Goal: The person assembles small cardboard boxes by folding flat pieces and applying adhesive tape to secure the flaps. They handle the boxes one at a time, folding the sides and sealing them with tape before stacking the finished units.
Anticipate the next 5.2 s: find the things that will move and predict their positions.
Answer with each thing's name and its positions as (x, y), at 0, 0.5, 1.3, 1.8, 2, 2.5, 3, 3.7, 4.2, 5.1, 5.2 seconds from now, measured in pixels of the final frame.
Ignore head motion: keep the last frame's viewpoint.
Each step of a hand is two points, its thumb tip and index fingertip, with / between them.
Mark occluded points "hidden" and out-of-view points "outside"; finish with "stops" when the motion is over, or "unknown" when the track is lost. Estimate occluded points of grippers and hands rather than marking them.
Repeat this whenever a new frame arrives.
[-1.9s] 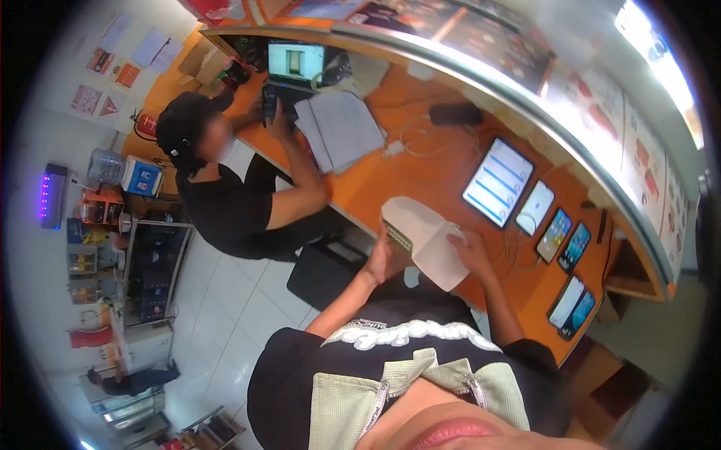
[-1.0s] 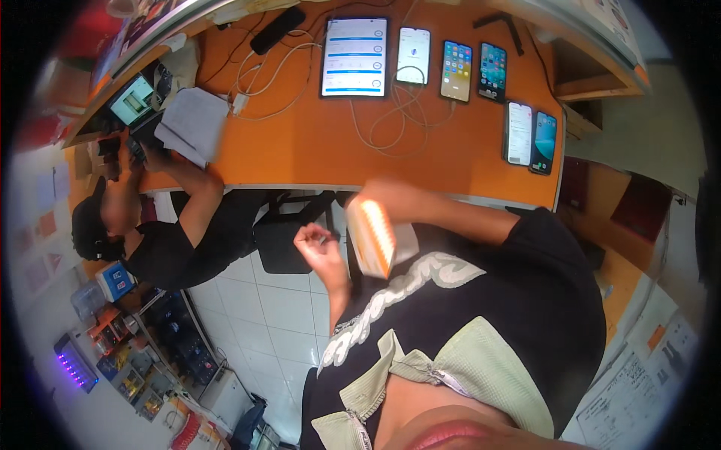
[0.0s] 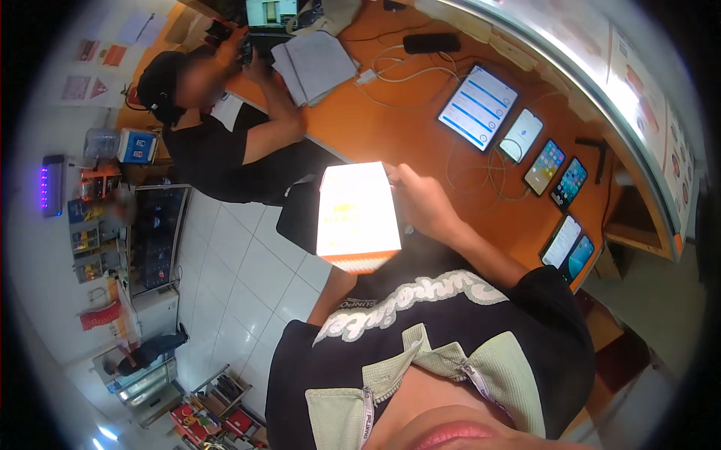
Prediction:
folded green and orange cardboard box: (358, 217) (406, 175) (241, 263) (252, 411) (262, 438) outside outside outside outside hidden hidden
left hand: (376, 189)/(372, 170) (375, 182)/(372, 171) (252, 291)/(238, 290) (254, 430)/(257, 417) (265, 447)/(267, 438) outside outside outside outside outside outside
right hand: (394, 194)/(400, 186) (411, 146)/(406, 139) (221, 230)/(234, 242) (236, 404)/(246, 401) (244, 430)/(254, 429) outside outside outside outside outside outside

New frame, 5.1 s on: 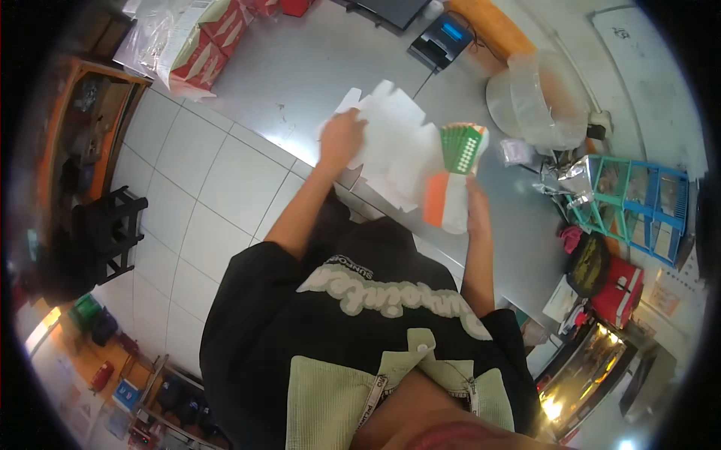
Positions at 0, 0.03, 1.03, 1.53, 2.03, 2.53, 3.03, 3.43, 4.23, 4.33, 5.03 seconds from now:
stack of nested folded boxes: (454, 175) (449, 175) (415, 133) (363, 109) (309, 120) (358, 82) (420, 125) stops
pile of flat white box blanks: (386, 144) (383, 142) (349, 148) (309, 141) (259, 152) (264, 121) (279, 102) (284, 96) (307, 124) stops
single cardboard box blank with green and orange print: hidden hidden hidden hidden hidden hidden hidden (293, 98) (275, 83) (285, 84) (246, 99)
left hand: (371, 126)/(363, 119) (358, 124)/(351, 114) (320, 146)/(307, 137) (282, 147)/(271, 141) (248, 153)/(250, 145) (248, 122)/(240, 119) (249, 106)/(236, 90) (256, 116)/(233, 94) (228, 90)/(234, 82) (233, 89)/(238, 83) (287, 79)/(286, 65)
right hand: (472, 172)/(458, 173) (466, 173)/(453, 174) (432, 127)/(416, 126) (391, 98)/(377, 100) (338, 104)/(337, 109) (381, 74)/(366, 76) (468, 146)/(475, 144) (337, 113)/(362, 100) (343, 85)/(352, 72) (345, 79)/(359, 68) (320, 71)/(317, 64)

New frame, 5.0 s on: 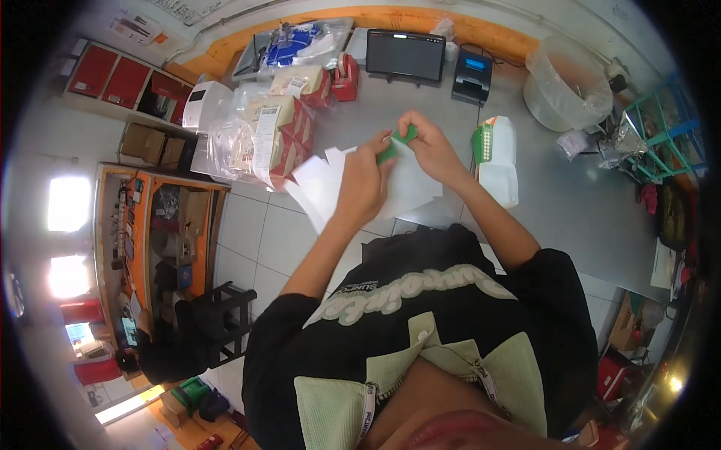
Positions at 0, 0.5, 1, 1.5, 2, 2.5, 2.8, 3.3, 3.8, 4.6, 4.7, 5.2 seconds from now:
single cardboard box blank with green and orange print: (358, 180) (360, 194) (316, 215) (252, 235) (239, 275) (242, 265) (225, 272) (224, 279) (231, 288) (216, 254) (232, 244) (268, 291)
left hand: (386, 157)/(380, 146) (358, 152)/(363, 153) (324, 183)/(318, 180) (235, 239)/(227, 231) (208, 272)/(203, 267) (221, 274)/(220, 270) (196, 283)/(189, 286) (209, 273)/(210, 271) (213, 276)/(212, 274) (238, 266)/(243, 262) (242, 272)/(240, 269) (250, 295)/(254, 293)
right hand: (407, 143)/(404, 138) (373, 148)/(373, 141) (322, 172)/(318, 166) (236, 220)/(226, 207) (212, 261)/(214, 258) (219, 253)/(222, 250) (209, 243)/(214, 243) (208, 262)/(211, 259) (218, 271)/(218, 269) (262, 282)/(273, 287) (255, 298)/(265, 300) (252, 277)/(251, 280)

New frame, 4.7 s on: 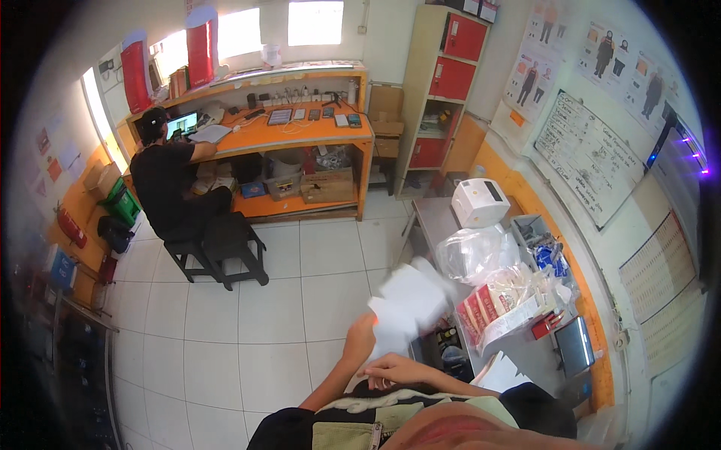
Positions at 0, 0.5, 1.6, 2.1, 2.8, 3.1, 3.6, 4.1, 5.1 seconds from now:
single cardboard box blank with green and orange print: (406, 306) (398, 379) (383, 362) (393, 368) (433, 389) (459, 416) (478, 427) (488, 428) (499, 427)
left hand: (378, 327)/(377, 321) (377, 359)/(375, 358) (380, 329)/(369, 320) (392, 333)/(390, 329) (443, 362)/(442, 361) (479, 377)/(478, 375) (479, 401)/(479, 389) (491, 417)/(492, 404) (511, 410)/(507, 405)
right hand: (373, 363)/(368, 370) (407, 358)/(397, 355) (392, 332)/(393, 323) (418, 338)/(409, 335) (466, 359)/(460, 357) (486, 382)/(486, 380) (503, 406)/(500, 398) (496, 408)/(496, 397) (522, 390)/(520, 392)

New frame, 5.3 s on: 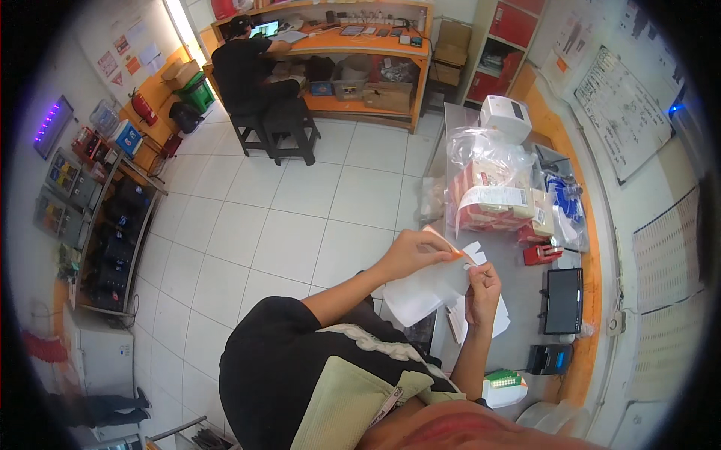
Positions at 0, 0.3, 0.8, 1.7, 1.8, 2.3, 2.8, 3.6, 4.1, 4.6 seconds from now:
single cardboard box blank with green and orange print: (428, 286) (431, 281) (346, 250) (273, 320) (264, 320) (209, 303) (204, 317) (213, 324) (143, 358) (107, 396)
left hand: (448, 257)/(450, 254) (454, 260)/(456, 255) (373, 244)/(372, 230) (249, 301)/(248, 302) (243, 306)/(239, 307) (216, 306)/(220, 297) (207, 301)/(202, 295) (226, 321)/(218, 316) (148, 360)/(155, 359) (112, 405)/(110, 390)
right hand: (473, 267)/(475, 271) (468, 260)/(467, 262) (378, 225)/(378, 220) (274, 304)/(276, 304) (264, 313)/(266, 311) (219, 277)/(203, 271) (206, 288)/(208, 288) (198, 323)/(192, 310) (133, 340)/(123, 344) (103, 379)/(97, 388)

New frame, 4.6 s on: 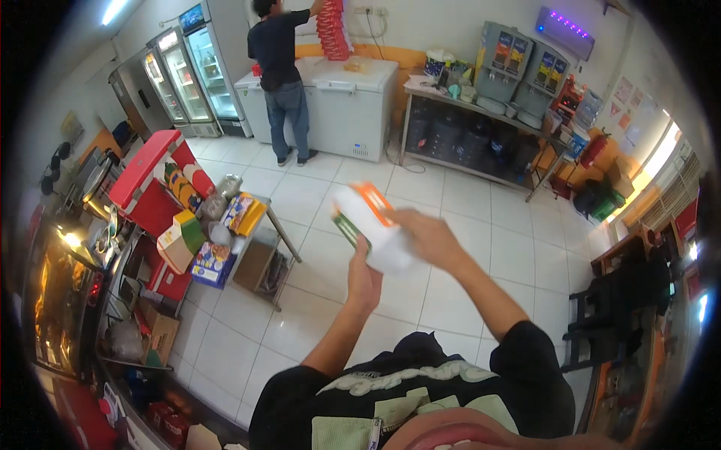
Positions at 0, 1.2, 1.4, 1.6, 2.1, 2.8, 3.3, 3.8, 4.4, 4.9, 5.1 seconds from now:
single cardboard box blank with green and orange print: (372, 227) (353, 161) (347, 151) (341, 143) (334, 121) (327, 110) (325, 106) (336, 107) (336, 107) (363, 95) (364, 91)
left hand: (357, 238)/(379, 227) (348, 156)/(353, 153) (341, 144)/(345, 140) (333, 136)/(338, 133) (331, 115)/(333, 116) (321, 107)/(322, 105) (321, 107)/(322, 110) (327, 104)/(339, 98) (331, 106)/(333, 100) (355, 96)/(354, 91) (357, 92)/(354, 85)
right hand: (411, 234)/(389, 211) (363, 154)/(359, 153) (355, 143)/(351, 141) (347, 137)/(345, 135) (339, 116)/(335, 116) (333, 105)/(330, 104) (336, 96)/(334, 95) (347, 107)/(348, 106) (346, 106)/(345, 104) (371, 93)/(370, 90) (370, 89)/(367, 87)

